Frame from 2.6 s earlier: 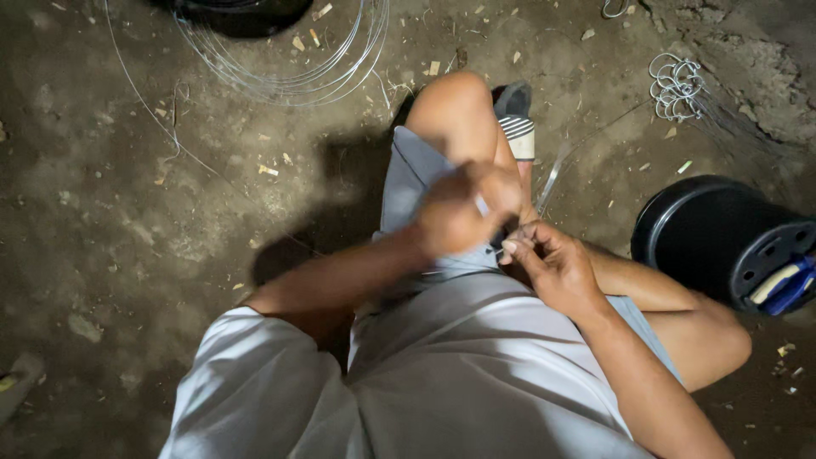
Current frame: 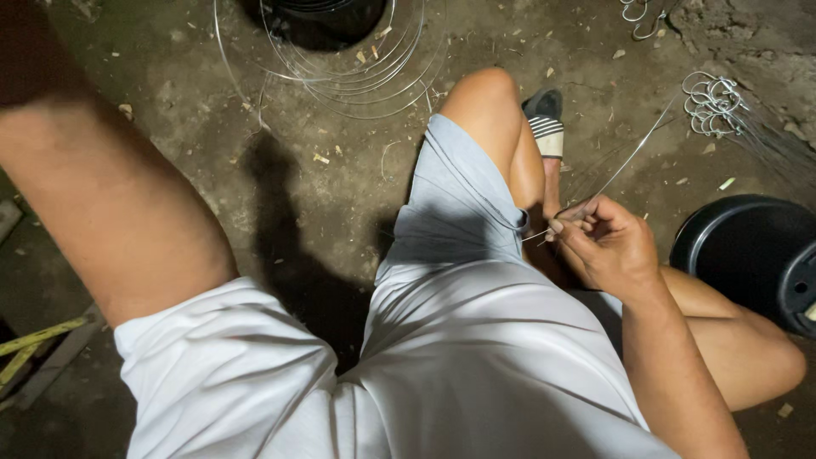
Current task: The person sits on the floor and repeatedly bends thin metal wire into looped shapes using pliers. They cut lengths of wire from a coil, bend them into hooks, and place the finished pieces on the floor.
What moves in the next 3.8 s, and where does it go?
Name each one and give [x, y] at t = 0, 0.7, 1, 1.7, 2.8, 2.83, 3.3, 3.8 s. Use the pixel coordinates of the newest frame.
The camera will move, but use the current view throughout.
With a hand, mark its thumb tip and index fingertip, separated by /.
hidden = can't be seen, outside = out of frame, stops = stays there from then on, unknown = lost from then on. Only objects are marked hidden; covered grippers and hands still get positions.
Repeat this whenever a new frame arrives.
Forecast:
length of thin metal wire: [597, 194] [604, 194] [614, 161] [604, 178] [624, 200] [629, 198] [599, 201] [630, 129]
right hand: [558, 225]/[567, 226] [573, 216]/[581, 213] [584, 178]/[590, 174] [572, 203]/[573, 198] [601, 216]/[647, 185] [605, 214]/[659, 175] [611, 222]/[609, 183] [534, 238]/[523, 224]

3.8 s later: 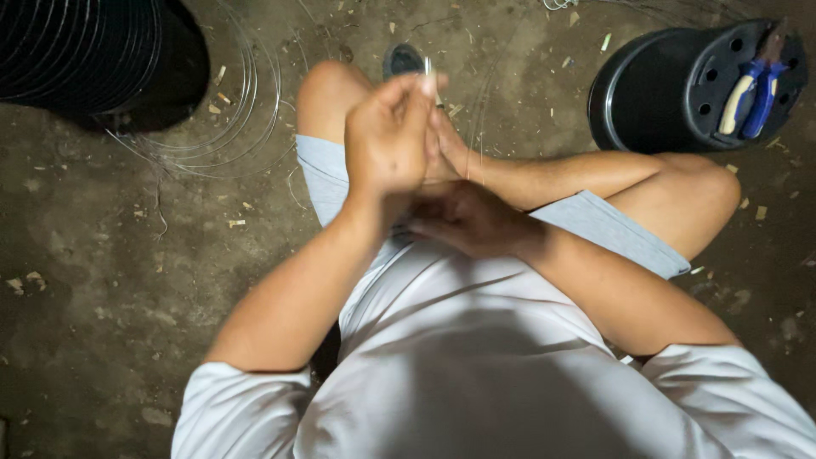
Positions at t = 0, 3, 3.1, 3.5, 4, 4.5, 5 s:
length of thin metal wire: [428, 70] [427, 77] [519, 38] [563, 118] [525, 83] [552, 76] [513, 109]
coil of thin metal wire: [217, 121] [92, 152] [147, 116] [198, 61] [215, 72] [226, 80] [228, 84]
left hand: [428, 85]/[445, 88] [303, 159]/[295, 150] [353, 142]/[357, 142] [428, 164]/[429, 162] [492, 107]/[489, 112] [524, 99]/[519, 112] [441, 155]/[439, 144]

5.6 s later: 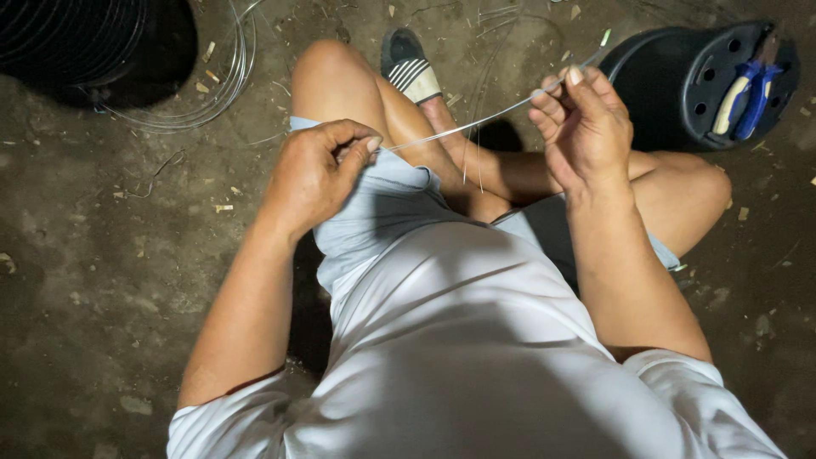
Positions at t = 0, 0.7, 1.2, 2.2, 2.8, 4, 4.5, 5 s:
length of thin metal wire: [491, 117] [499, 106] [520, 91] [534, 96] [539, 89] [495, 64] [526, 107] [521, 63]
coil of thin metal wire: [210, 83] [196, 86] [199, 75] [218, 67] [225, 53] [246, 38] [269, 36] [273, 20]
left hand: [377, 141]/[376, 141] [400, 123]/[396, 89] [461, 125]/[464, 112] [495, 118]/[490, 116] [493, 127]/[491, 129] [479, 103]/[476, 96] [506, 124]/[500, 115] [485, 95]/[479, 94]
right hand: [577, 75]/[574, 76] [588, 63]/[580, 65] [581, 64]/[576, 64] [550, 90]/[546, 90] [519, 110]/[529, 82] [488, 158]/[478, 153] [487, 152]/[506, 149] [707, 119]/[762, 110]

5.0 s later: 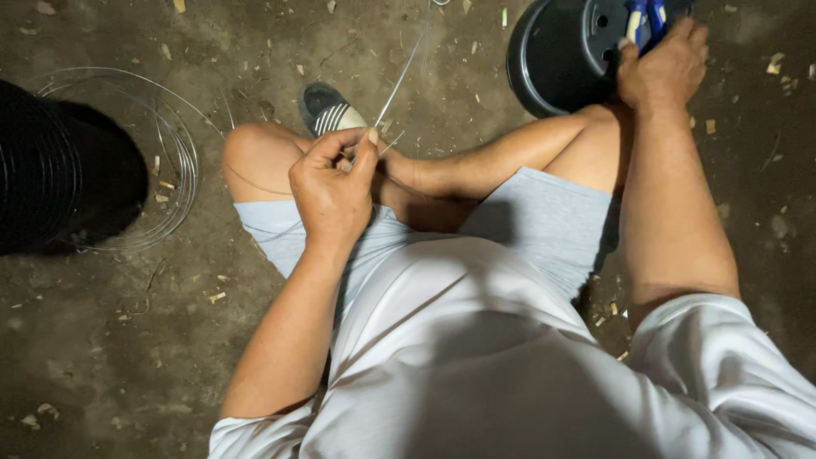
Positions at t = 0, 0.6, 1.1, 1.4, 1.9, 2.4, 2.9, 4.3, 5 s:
blue and cream handled pliers: [646, 18] [607, 23] [410, 168] [399, 167] [398, 169] [410, 169] [419, 174] [651, 11] [628, 30]
length of thin metal wire: [393, 94] [388, 104] [385, 111] [391, 108] [401, 113] [405, 116] [414, 129] [363, 125] [383, 122]
coil of thin metal wire: [147, 163] [127, 168] [114, 185] [119, 187] [127, 188] [139, 170] [146, 163] [145, 161] [129, 174]
left hand: [372, 137]/[369, 135] [369, 140]/[369, 138] [369, 143]/[372, 143] [373, 148]/[376, 148] [377, 153]/[375, 154] [378, 156]/[380, 156] [383, 160]/[380, 158] [361, 145]/[367, 122] [375, 145]/[378, 135]
right hand: [632, 46]/[683, 16] [603, 50]/[615, 50] [421, 186]/[415, 193] [409, 187]/[407, 193] [409, 189]/[407, 180] [413, 185]/[423, 191] [419, 195]/[432, 215] [634, 35]/[677, 16] [402, 140]/[386, 96]

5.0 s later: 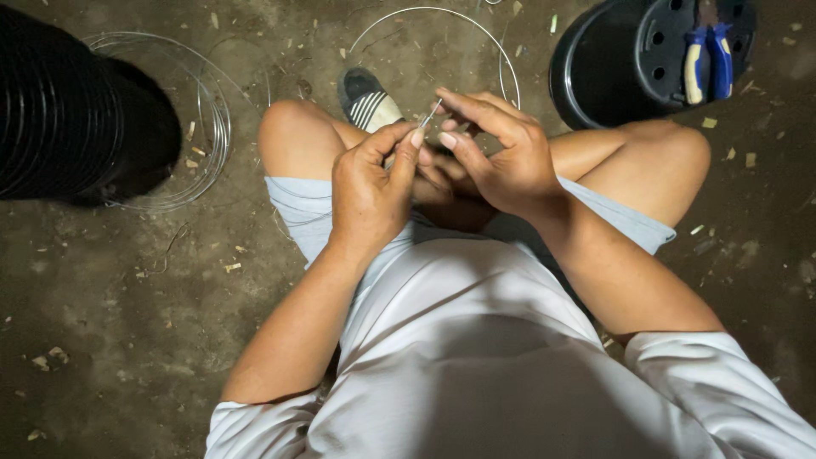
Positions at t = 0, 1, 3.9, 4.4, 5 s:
length of thin metal wire: [430, 115] [446, 149] hidden hidden [667, 25]
coil of thin metal wire: [179, 130] [152, 159] hidden outside [60, 133]
left hand: [419, 136]/[422, 126] [422, 169]/[429, 175] unknown
right hand: [445, 135]/[438, 89] [466, 134]/[465, 136] outside outside/[390, 6] [636, 56]/[605, 46]

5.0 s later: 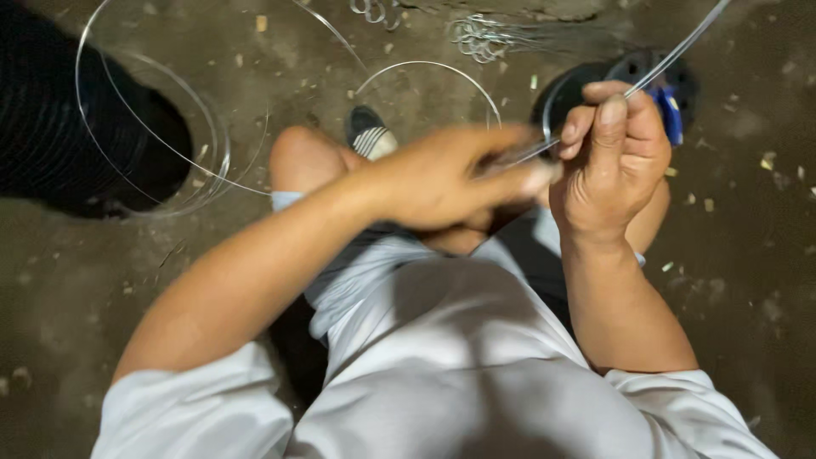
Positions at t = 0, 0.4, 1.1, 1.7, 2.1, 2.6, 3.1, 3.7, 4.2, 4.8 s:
length of thin metal wire: [637, 87] [580, 163] [531, 166] [529, 157] [528, 156] [528, 156] [521, 169] [473, 141] [477, 148] [479, 151]
coil of thin metal wire: [159, 128] [206, 129] [218, 132] [218, 136] [219, 135] [221, 135] [237, 135] [248, 125] [242, 125] [223, 124]
left hand: [534, 178]/[537, 147] [486, 200]/[500, 178] [494, 187]/[496, 183] [468, 200]/[454, 176] [464, 195]/[466, 181] [463, 194]/[462, 184] [464, 200]/[462, 190] [454, 174]/[453, 168] [454, 177]/[453, 174] [459, 176]/[457, 174]
right hand: [616, 107]/[593, 100] [636, 130]/[619, 122] [551, 153]/[537, 148] [556, 144]/[546, 145] [561, 139]/[550, 140] [556, 140]/[545, 143] [547, 148]/[536, 136] [460, 204]/[449, 199] [526, 172]/[524, 169] [652, 136]/[690, 116]

